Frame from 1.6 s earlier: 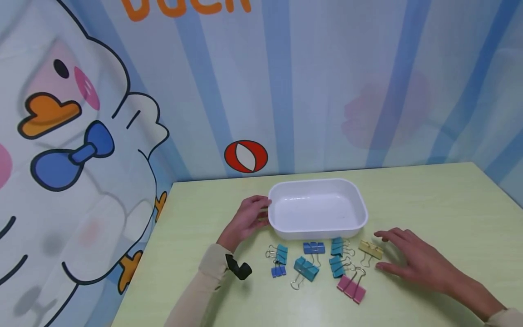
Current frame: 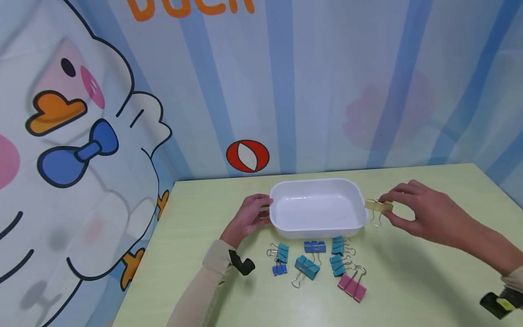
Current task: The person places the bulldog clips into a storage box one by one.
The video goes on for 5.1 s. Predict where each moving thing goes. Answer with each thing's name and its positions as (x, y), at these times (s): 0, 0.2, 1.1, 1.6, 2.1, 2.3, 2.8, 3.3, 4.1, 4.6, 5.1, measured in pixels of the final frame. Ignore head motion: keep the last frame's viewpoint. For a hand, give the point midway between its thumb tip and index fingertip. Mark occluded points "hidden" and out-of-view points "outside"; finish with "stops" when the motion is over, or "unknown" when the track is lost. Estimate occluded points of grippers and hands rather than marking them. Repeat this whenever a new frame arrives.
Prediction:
yellow bulldog clip: (378, 206) (357, 185) (321, 221) stops
pink bulldog clip: (352, 288) (352, 288) (352, 288) (352, 288) (352, 288) (352, 288) (350, 287) (354, 290) (349, 255) (334, 191) (326, 172)
right hand: (373, 208) (353, 190) (321, 180) (332, 209) (343, 266) (344, 278) (340, 281) (342, 284) (339, 250) (326, 193) (317, 173)

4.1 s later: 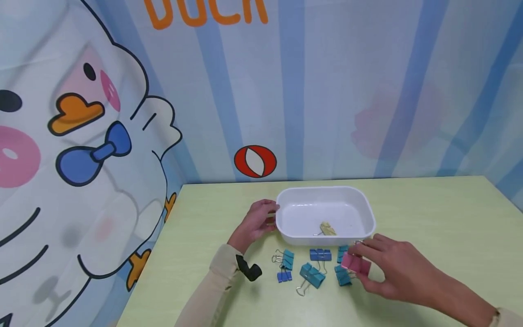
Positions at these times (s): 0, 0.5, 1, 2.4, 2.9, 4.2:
pink bulldog clip: (355, 264) (341, 199) (333, 179) (324, 210) stops
right hand: (346, 259) (334, 200) (325, 180) (339, 243) (344, 250) (342, 253)

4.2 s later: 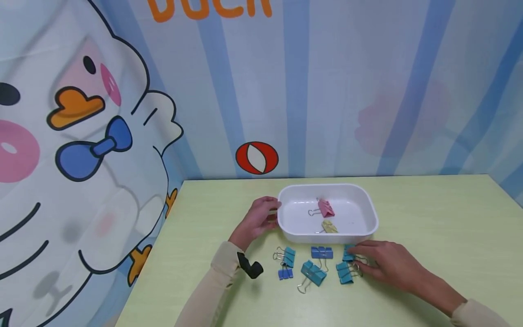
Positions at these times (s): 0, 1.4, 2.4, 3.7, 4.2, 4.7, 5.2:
teal bulldog clip: (349, 253) (364, 206) (348, 220) stops
teal bulldog clip: (344, 272) (344, 272) (344, 272) (344, 272) (345, 274) (345, 269) (340, 245)
right hand: (344, 252) (359, 209) (344, 206) (334, 272) (336, 272) (337, 268) (334, 247)

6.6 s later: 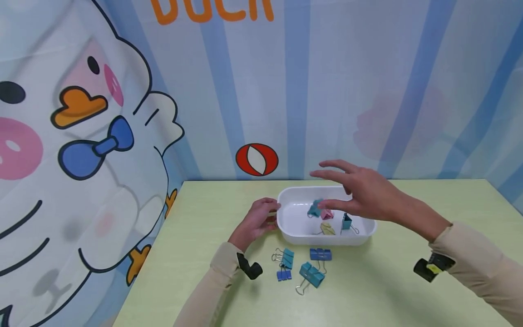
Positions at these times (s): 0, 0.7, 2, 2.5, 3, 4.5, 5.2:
large blue bulldog clip: (320, 254) (320, 254) (320, 255) (321, 256) (323, 254) (300, 228) (300, 228)
right hand: (312, 190) (315, 224) (317, 253) (317, 251) (318, 251) (311, 190) (302, 260)

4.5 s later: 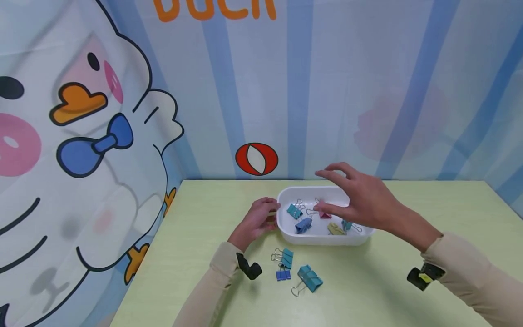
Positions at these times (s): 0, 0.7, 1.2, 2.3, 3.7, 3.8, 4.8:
large teal bulldog clip: (310, 278) (310, 278) (310, 278) (315, 276) (318, 227) stops
right hand: (312, 190) (301, 260) (300, 276) (306, 271) (318, 197) (316, 201) (287, 253)

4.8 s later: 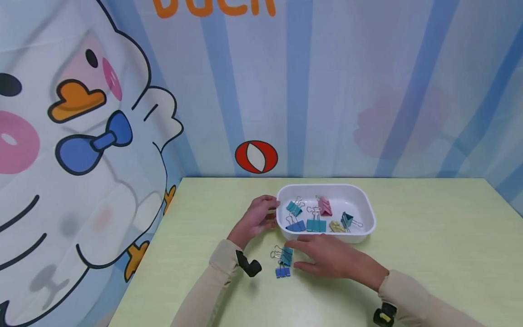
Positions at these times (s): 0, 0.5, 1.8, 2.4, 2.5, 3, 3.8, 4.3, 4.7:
teal bulldog clip: (286, 256) (286, 255) (293, 254) (309, 215) (311, 207) (306, 228) stops
right hand: (287, 250) (281, 250) (286, 249) (301, 216) (304, 209) (302, 204) (282, 265) (278, 271) (279, 272)

